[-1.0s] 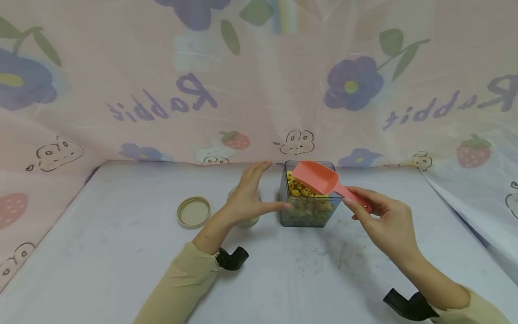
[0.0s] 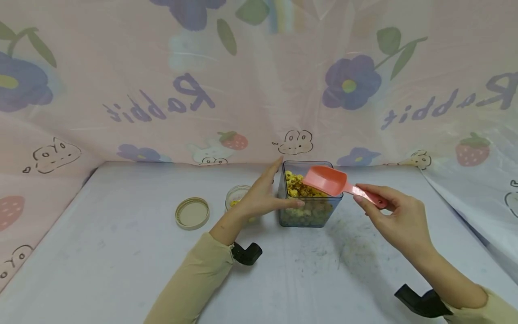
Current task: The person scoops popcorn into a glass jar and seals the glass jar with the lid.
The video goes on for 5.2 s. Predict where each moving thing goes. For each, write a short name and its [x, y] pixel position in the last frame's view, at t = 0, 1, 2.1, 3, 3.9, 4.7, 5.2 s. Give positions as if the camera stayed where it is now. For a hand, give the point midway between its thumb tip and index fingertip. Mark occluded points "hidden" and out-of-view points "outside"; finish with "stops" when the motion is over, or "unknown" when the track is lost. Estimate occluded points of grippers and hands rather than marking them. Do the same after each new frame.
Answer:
pink plastic scoop: [335, 183] [337, 178] [331, 176] [325, 177] [320, 184] stops
right hand: [362, 194] [360, 182] [351, 179] [345, 177] [341, 182] [334, 183] [338, 183]

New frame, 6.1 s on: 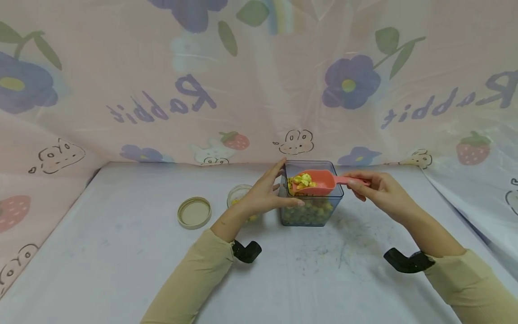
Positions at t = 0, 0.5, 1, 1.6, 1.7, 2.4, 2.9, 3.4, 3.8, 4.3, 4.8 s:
pink plastic scoop: [324, 182] [324, 180] [322, 181] [310, 185] [307, 186] [286, 195] [277, 202] stops
left hand: [296, 178] [295, 180] [289, 183] [268, 187] [265, 188] [250, 200] [245, 201] stops
right hand: [348, 182] [349, 182] [347, 184] [338, 189] [335, 189] [312, 200] [299, 208] [294, 211] [293, 212] [289, 208] [291, 208]

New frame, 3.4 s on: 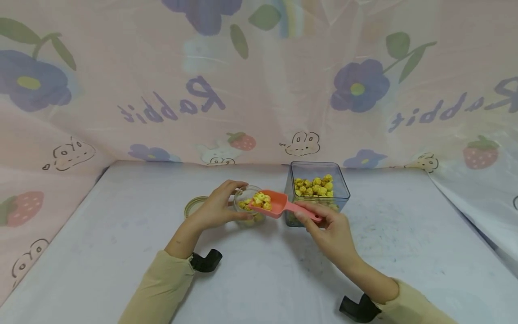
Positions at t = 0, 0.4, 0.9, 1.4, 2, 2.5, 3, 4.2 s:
pink plastic scoop: [280, 204] [279, 204] [280, 203] [281, 203] [282, 208] [285, 198] [298, 188] [337, 178]
left hand: [251, 201] [251, 202] [251, 202] [251, 202] [251, 202] [251, 202] [250, 203] [288, 184]
right hand: [300, 212] [299, 213] [295, 209] [297, 208] [301, 222] [308, 213] [323, 205] [365, 185]

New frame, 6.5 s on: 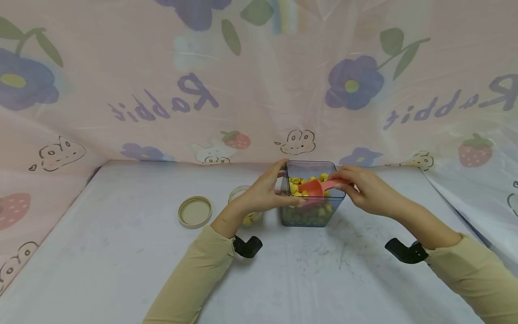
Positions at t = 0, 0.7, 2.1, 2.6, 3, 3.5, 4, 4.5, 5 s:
pink plastic scoop: [317, 189] [317, 186] [328, 171] [329, 171] [323, 173] [309, 182] [295, 190] [281, 197] [278, 202]
left hand: [298, 178] [298, 178] [298, 178] [298, 178] [290, 182] [273, 188] [258, 194] [248, 200] [247, 201]
right hand: [335, 187] [336, 185] [354, 173] [355, 172] [351, 175] [336, 185] [322, 194] [309, 202] [302, 209]

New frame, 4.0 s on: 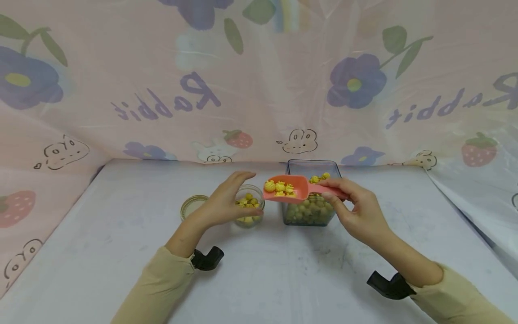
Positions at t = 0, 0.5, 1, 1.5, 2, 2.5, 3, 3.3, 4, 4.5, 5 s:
pink plastic scoop: [297, 189] [283, 196] [280, 201] [277, 203] [276, 200] [278, 199] [280, 205] [280, 208] [282, 196] [295, 182] [316, 173]
left hand: [260, 193] [250, 199] [249, 200] [248, 200] [248, 200] [248, 200] [248, 200] [247, 201] [248, 200] [257, 196] [277, 183]
right hand: [324, 192] [311, 201] [304, 208] [300, 210] [295, 206] [293, 201] [298, 210] [299, 218] [305, 211] [322, 199] [343, 186]

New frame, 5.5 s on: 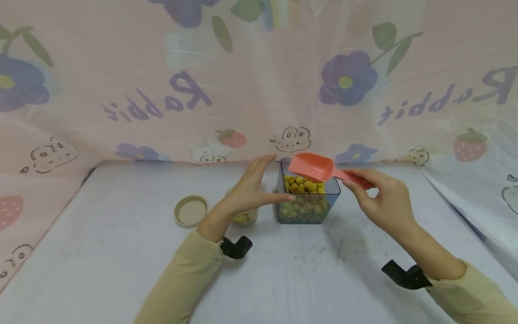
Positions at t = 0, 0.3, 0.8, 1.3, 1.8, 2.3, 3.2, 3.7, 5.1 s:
pink plastic scoop: [322, 169] [326, 171] [328, 172] [324, 174] [322, 174] [314, 175] [307, 180] [313, 179] [320, 171]
left hand: [286, 176] [291, 172] [296, 173] stops
right hand: [350, 179] [353, 177] [353, 176] [344, 173] [341, 173] [332, 168] [322, 176] [334, 174] [344, 171]

